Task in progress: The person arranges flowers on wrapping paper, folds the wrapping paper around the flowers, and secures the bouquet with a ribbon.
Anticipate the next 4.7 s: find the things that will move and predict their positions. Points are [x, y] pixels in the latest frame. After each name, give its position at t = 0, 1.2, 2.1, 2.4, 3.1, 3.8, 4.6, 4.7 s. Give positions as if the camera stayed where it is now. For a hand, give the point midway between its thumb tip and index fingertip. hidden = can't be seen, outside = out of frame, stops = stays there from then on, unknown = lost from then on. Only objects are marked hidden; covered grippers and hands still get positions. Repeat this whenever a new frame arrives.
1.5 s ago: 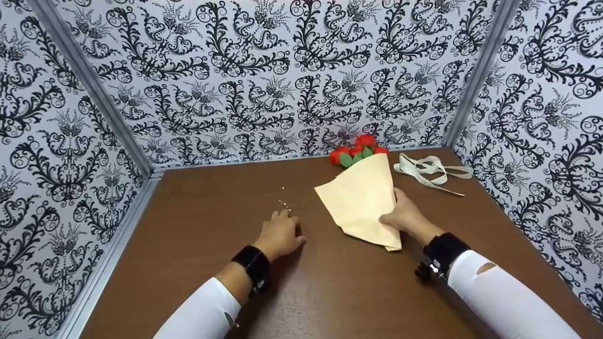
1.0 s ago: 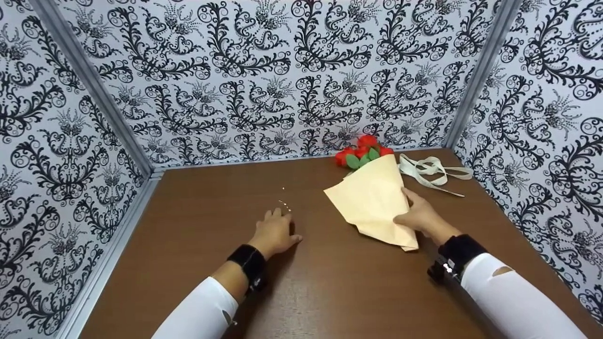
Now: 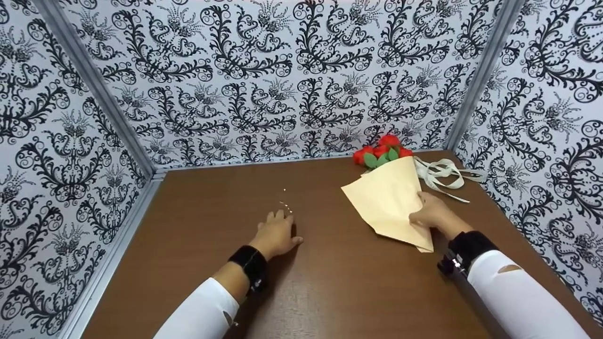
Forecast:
long white ribbon: [439, 172] [439, 172] [439, 172] [444, 171] [436, 178] [374, 227] [337, 221] [331, 217]
left hand: [299, 231] [285, 185] [274, 184] [279, 195] [296, 217] [338, 198] [254, 178] [229, 181]
right hand: [419, 207] [392, 158] [414, 153] [446, 182] [430, 184] [336, 206] [351, 233] [354, 232]

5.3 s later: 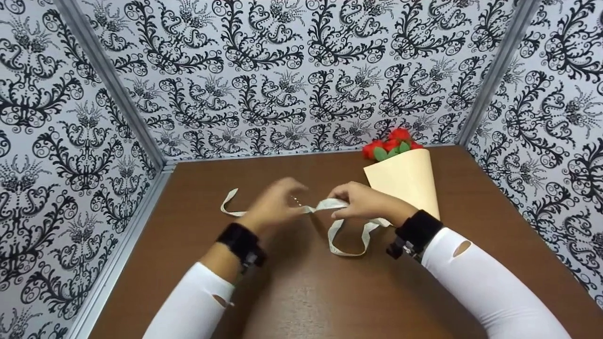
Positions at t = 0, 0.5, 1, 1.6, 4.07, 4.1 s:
long white ribbon: [328, 204] [327, 187] [331, 172] [350, 182] [343, 228] [344, 228]
left hand: [302, 198] [312, 194] [273, 181] [249, 199] [214, 239] [214, 239]
right hand: [334, 214] [341, 193] [379, 176] [453, 173] [522, 237] [523, 235]

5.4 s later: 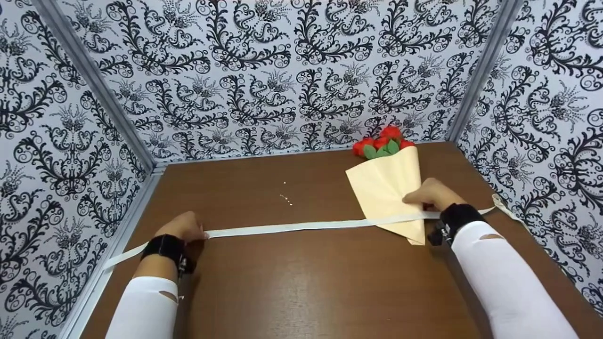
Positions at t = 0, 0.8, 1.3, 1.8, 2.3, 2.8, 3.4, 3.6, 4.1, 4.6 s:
red rose bouquet wrapped in cream paper: [389, 184] [386, 183] [386, 182] [390, 179] [429, 159] [428, 148] [351, 181] [336, 182] [326, 174] [325, 174]
long white ribbon: [330, 225] [330, 225] [331, 226] [329, 222] [329, 226] [329, 226] [242, 236] stops
left hand: [204, 240] [212, 232] [233, 241] [233, 240] [233, 241] [233, 241] [238, 230] [264, 202] [316, 191] [305, 172]
right hand: [414, 203] [403, 203] [406, 201] [410, 193] [437, 175] [435, 162] [370, 191] [358, 192] [343, 185] [340, 186]

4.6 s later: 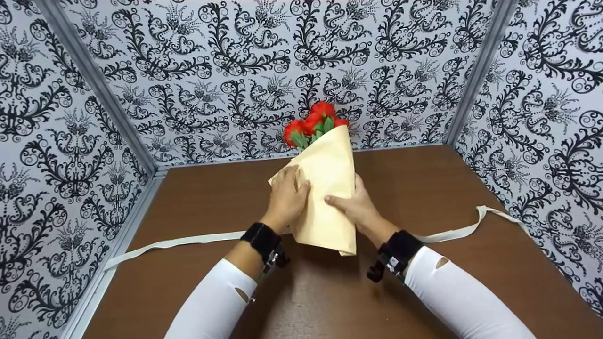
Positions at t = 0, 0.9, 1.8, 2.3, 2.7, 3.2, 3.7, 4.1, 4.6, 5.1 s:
red rose bouquet wrapped in cream paper: [324, 176] [325, 177] [327, 177] [321, 174] [320, 187] [320, 200] [318, 202] [319, 200] stops
left hand: [304, 174] [307, 183] [308, 184] [319, 190] [316, 196] [314, 212] [310, 219] [314, 224] [316, 225] [308, 214]
right hand: [338, 187] [344, 177] [338, 188] [333, 186] [337, 190] [338, 207] [335, 206] [336, 209] [339, 211] [344, 206]

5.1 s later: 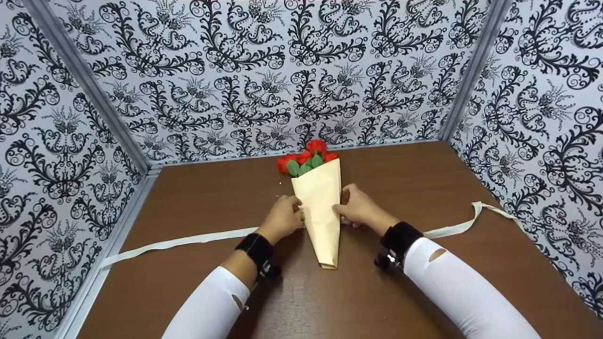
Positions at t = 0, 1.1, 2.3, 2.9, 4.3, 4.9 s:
long white ribbon: [249, 232] [348, 217] [347, 202] [346, 198] [344, 198] [326, 181]
left hand: [304, 212] [283, 223] [290, 187] [296, 178] [295, 166] [322, 176]
right hand: [340, 204] [370, 217] [361, 182] [351, 176] [354, 176] [329, 174]

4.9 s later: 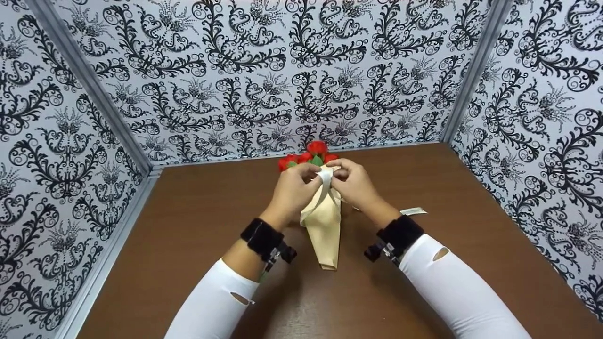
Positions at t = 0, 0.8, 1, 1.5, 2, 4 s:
long white ribbon: [325, 182] [323, 188] [323, 188] [322, 190] [325, 201] [325, 203]
left hand: [322, 177] [318, 175] [317, 173] [316, 187] [323, 207] [326, 200]

